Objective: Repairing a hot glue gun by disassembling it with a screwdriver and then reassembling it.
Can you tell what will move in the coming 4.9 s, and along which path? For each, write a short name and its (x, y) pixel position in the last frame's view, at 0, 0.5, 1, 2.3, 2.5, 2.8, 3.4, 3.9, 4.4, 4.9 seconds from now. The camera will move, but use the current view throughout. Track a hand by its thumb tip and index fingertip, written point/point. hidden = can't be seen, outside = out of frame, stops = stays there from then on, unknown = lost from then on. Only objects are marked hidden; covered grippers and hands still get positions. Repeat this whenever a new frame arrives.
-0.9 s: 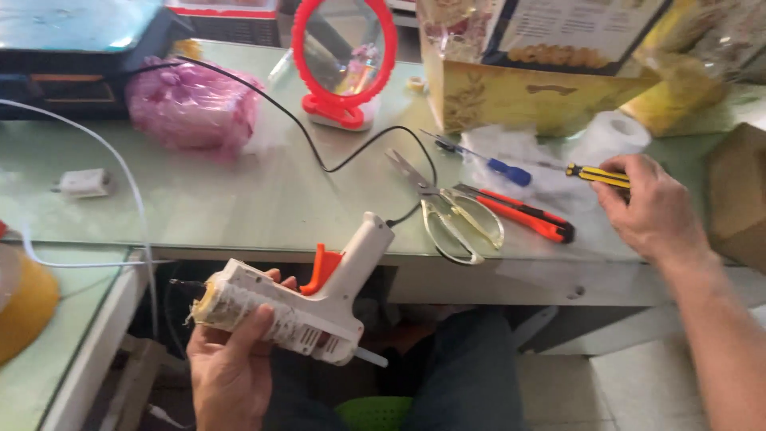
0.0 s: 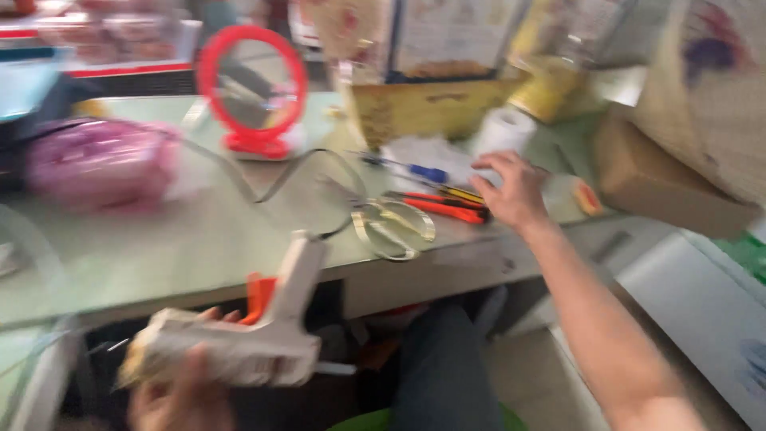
white hot glue gun with orange trigger: (245, 341) (192, 358) (243, 346) (225, 352) (223, 355) (226, 359) (227, 367) (223, 372) (222, 372) (235, 371)
long screwdriver with orange and red handle: (579, 186) (497, 275) (415, 362) (402, 371) (383, 390) (395, 383) (414, 383) (409, 375) (413, 370) (435, 359)
left hand: (208, 353)/(190, 321) (186, 359)/(181, 322) (217, 365)/(201, 330) (240, 377)/(197, 348) (243, 380)/(200, 350) (247, 385)/(203, 354) (250, 390)/(201, 361) (249, 392)/(201, 364) (251, 395)/(203, 367) (268, 390)/(219, 368)
right hand: (478, 176)/(478, 165) (524, 186)/(521, 189) (450, 409)/(428, 346) (441, 415)/(406, 362) (411, 409)/(392, 376) (417, 412)/(406, 378) (441, 421)/(424, 383) (431, 368)/(416, 365) (432, 380)/(421, 371) (457, 376)/(433, 345)

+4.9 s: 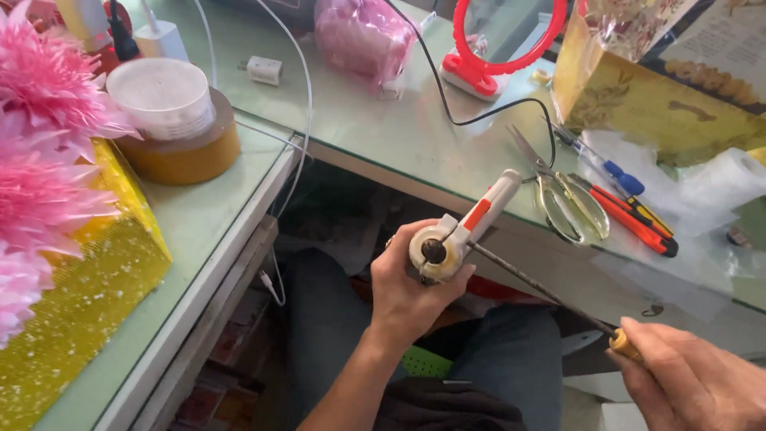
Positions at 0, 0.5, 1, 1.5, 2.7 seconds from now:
white hot glue gun with orange trigger: (452, 237) (448, 233) (452, 236) (453, 236) (434, 225)
long screwdriver with orange and red handle: (608, 332) (593, 333) (600, 331) (625, 316) (589, 299)
left hand: (469, 267)/(443, 227) (465, 260)/(442, 224) (461, 267)/(444, 232) (458, 274)/(441, 232) (452, 252)/(427, 222)
right hand: (623, 358)/(617, 319) (612, 348)/(591, 336) (616, 327)/(572, 347) (632, 342)/(620, 318) (598, 321)/(587, 294)

